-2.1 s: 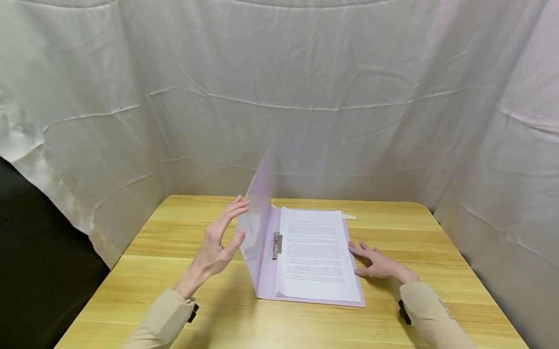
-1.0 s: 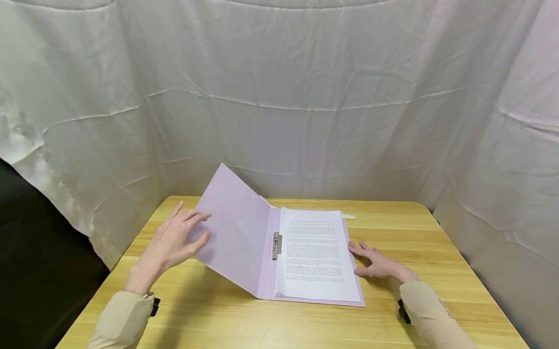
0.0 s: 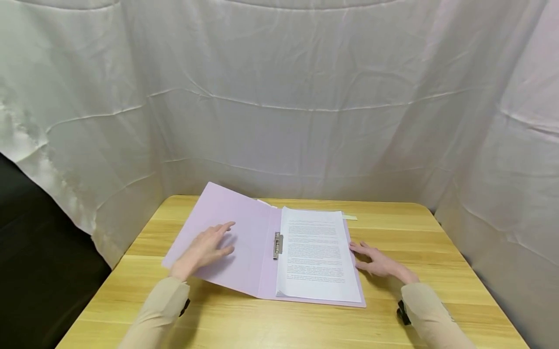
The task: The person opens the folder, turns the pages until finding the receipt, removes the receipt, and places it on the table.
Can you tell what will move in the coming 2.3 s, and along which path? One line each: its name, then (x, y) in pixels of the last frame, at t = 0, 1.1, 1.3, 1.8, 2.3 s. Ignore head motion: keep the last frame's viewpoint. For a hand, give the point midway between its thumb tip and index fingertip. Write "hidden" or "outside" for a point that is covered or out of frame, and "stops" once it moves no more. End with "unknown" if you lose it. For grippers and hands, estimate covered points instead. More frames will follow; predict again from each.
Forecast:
left hand: (236, 235) (260, 238) (264, 240) (268, 244) (269, 248)
right hand: (352, 255) (345, 243) stops

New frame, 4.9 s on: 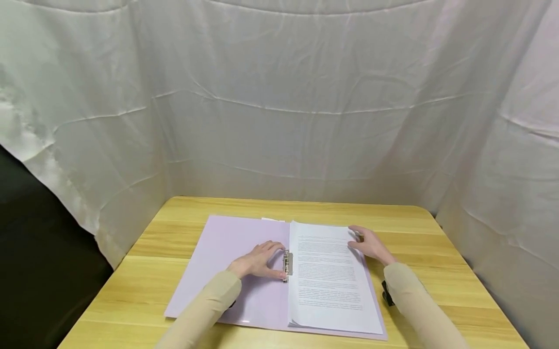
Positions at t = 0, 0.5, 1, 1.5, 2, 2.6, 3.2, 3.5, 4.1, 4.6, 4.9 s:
left hand: (287, 263) (287, 263) (287, 257) (287, 256) (287, 255) (287, 255) (285, 253) (283, 251) (280, 246) (278, 242) (281, 240)
right hand: (350, 235) (349, 231) (349, 226) (351, 224) (351, 223) (353, 224) (348, 223) (346, 223) (348, 218) (349, 215) (342, 217)

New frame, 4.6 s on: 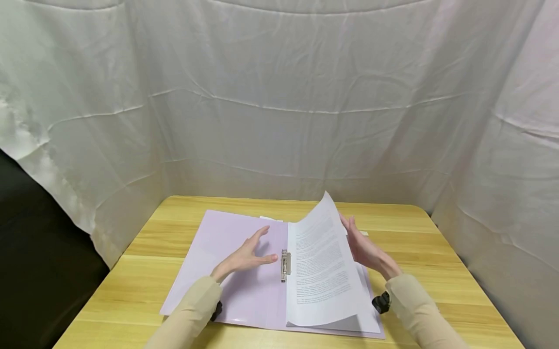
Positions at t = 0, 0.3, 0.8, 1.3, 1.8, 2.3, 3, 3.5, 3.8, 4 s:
white sheet full of printed text: (321, 264) (318, 264) (312, 263) (304, 262) (293, 259) (285, 258) (275, 261) (268, 264) (264, 266) (262, 267)
left hand: (275, 241) (277, 239) (280, 234) (282, 228) (281, 222) (276, 221) (265, 231) (255, 236) (247, 240) (244, 240)
right hand: (345, 214) (339, 216) (331, 216) (323, 216) (315, 219) (312, 227) (314, 237) (319, 243) (325, 244) (328, 245)

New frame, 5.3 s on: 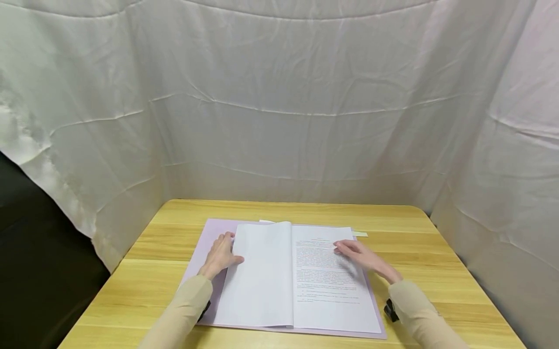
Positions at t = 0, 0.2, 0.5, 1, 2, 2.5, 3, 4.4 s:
left hand: (240, 248) (243, 249) (247, 251) (249, 252) (260, 257) stops
right hand: (338, 246) (341, 242) (342, 240) (344, 234) (343, 229) (347, 227) stops

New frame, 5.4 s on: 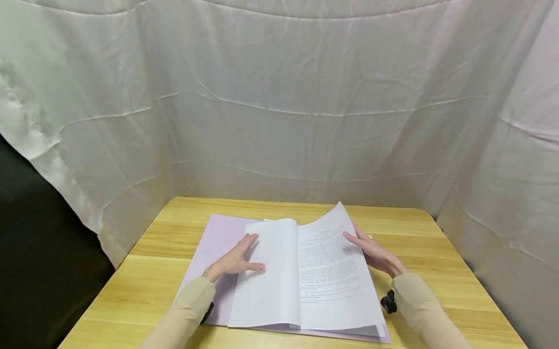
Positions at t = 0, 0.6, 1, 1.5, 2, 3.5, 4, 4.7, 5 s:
white printed sheet with heading: (332, 270) (329, 268) (327, 266) (322, 265) (316, 264) (283, 261) (277, 264) (270, 269) (267, 270)
right hand: (347, 225) (347, 223) (347, 222) (339, 223) (334, 221) (320, 227) (322, 237) (329, 265) (330, 267)

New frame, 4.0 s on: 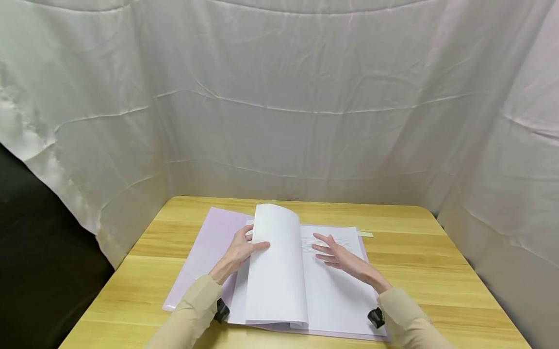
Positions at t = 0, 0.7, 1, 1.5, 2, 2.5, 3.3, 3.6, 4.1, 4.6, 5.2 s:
white printed sheet with heading: (277, 264) (270, 269) (267, 270) stops
left hand: (266, 236) (256, 241) (252, 242) (247, 244) (248, 245) (252, 245) (257, 250) stops
right hand: (322, 236) (329, 264) (330, 266) (331, 267) (333, 260) (339, 243) (345, 232) (348, 228) (352, 224) stops

